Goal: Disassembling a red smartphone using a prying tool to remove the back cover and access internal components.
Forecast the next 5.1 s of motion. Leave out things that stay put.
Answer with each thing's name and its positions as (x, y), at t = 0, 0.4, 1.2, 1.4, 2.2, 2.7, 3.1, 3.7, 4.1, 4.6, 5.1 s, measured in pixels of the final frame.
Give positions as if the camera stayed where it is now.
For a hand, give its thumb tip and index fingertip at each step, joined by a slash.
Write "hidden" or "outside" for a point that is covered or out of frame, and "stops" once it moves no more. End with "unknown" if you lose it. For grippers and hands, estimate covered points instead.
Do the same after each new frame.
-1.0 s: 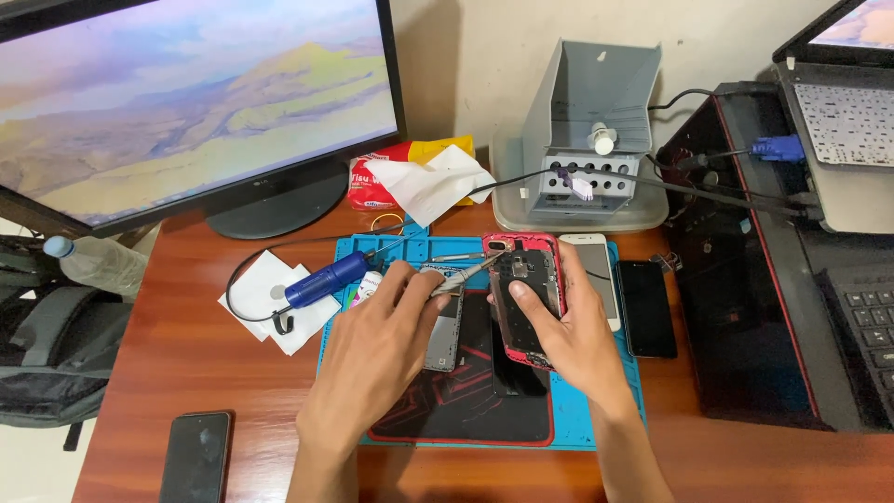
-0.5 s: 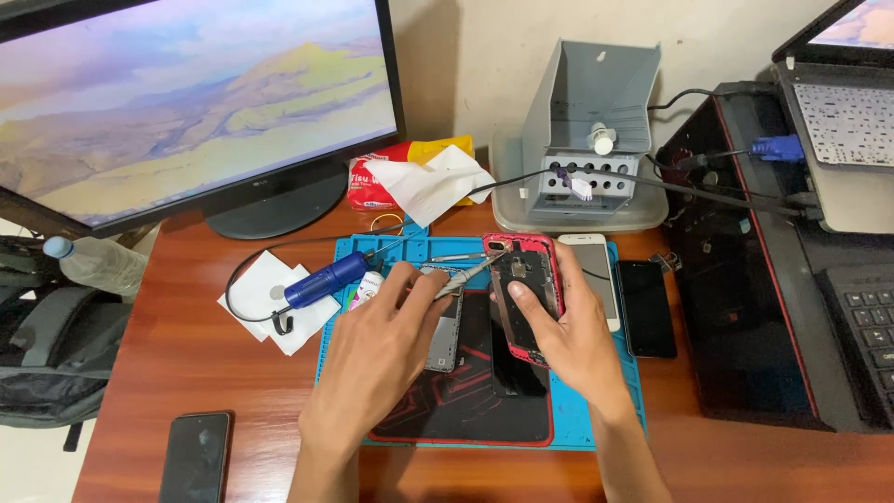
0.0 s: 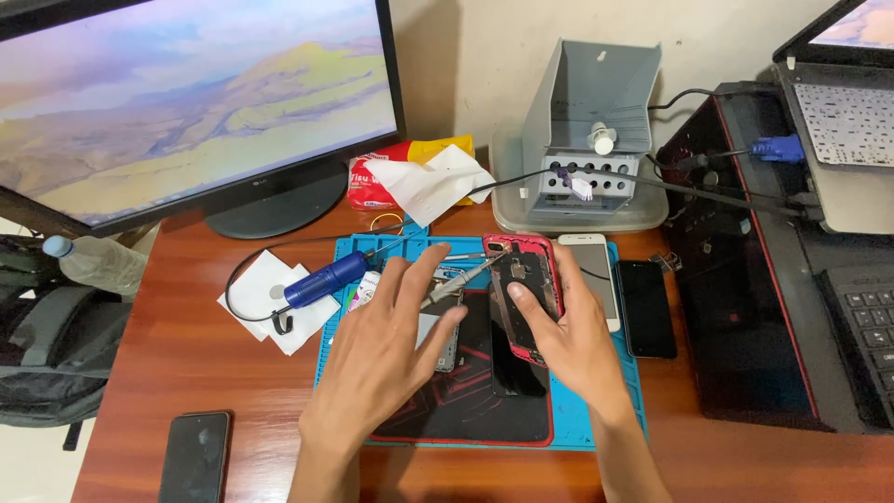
red smartphone with exposed internals: (527, 298) (523, 299) (528, 304) (531, 312) (550, 301) (548, 304) (545, 305) (533, 302) (532, 302) (521, 295) (516, 301)
silver precision screwdriver: (454, 284) (452, 284) (455, 276) (452, 278) (479, 289) (478, 295) (477, 289) (481, 281) (480, 283) (458, 287) (452, 283)
left hand: (461, 311)/(444, 246) (442, 304)/(432, 239) (437, 295)/(428, 293) (443, 293)/(438, 278) (451, 304)/(453, 295) (457, 307)/(460, 297) (453, 303)/(451, 295) (458, 302)/(457, 285) (459, 303)/(458, 284) (461, 311)/(451, 276) (439, 297)/(426, 234)
right hand: (515, 283)/(519, 251) (511, 285)/(514, 253) (519, 286)/(529, 238) (520, 292)/(548, 215) (547, 276)/(547, 274) (538, 282)/(535, 276) (542, 277)/(571, 215) (524, 286)/(547, 224) (523, 285)/(544, 223) (507, 287)/(518, 228) (505, 287)/(513, 230)

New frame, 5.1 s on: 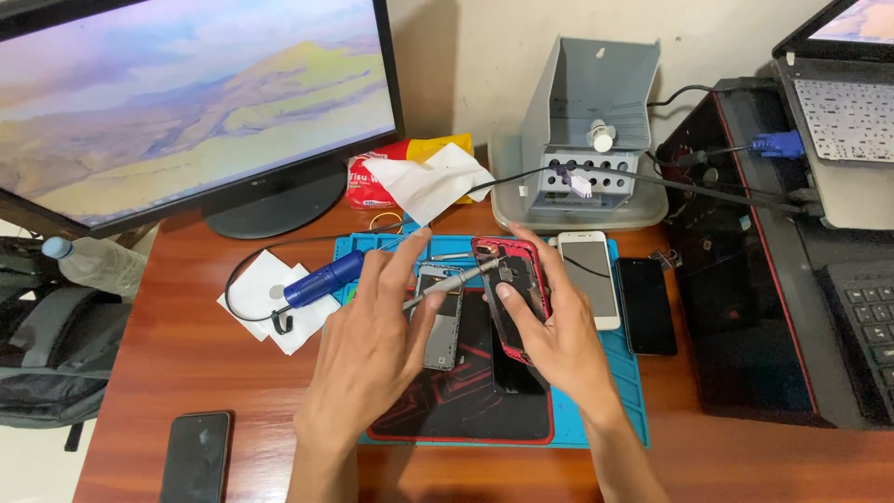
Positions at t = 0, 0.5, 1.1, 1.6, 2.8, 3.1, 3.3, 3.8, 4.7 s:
red smartphone with exposed internals: (515, 299) (517, 299) (528, 312) (547, 302) (547, 302) (548, 302) (547, 302) (549, 302) (536, 300)
silver precision screwdriver: (451, 282) (454, 281) (469, 275) (481, 285) (487, 287) (489, 290) (493, 293) (492, 286) (467, 281)
left hand: (438, 296)/(424, 233) (440, 298)/(432, 234) (442, 292)/(439, 277) (451, 296)/(451, 286) (472, 309)/(462, 303) (478, 316)/(465, 307) (485, 319)/(464, 312) (473, 311)/(466, 301) (455, 302)/(449, 287)
right hand: (504, 285)/(512, 228) (506, 283)/(516, 225) (520, 284)/(560, 201) (543, 273)/(538, 269) (540, 275)/(538, 272) (539, 275)/(538, 271) (540, 274)/(539, 269) (547, 272)/(554, 245) (523, 284)/(545, 225)

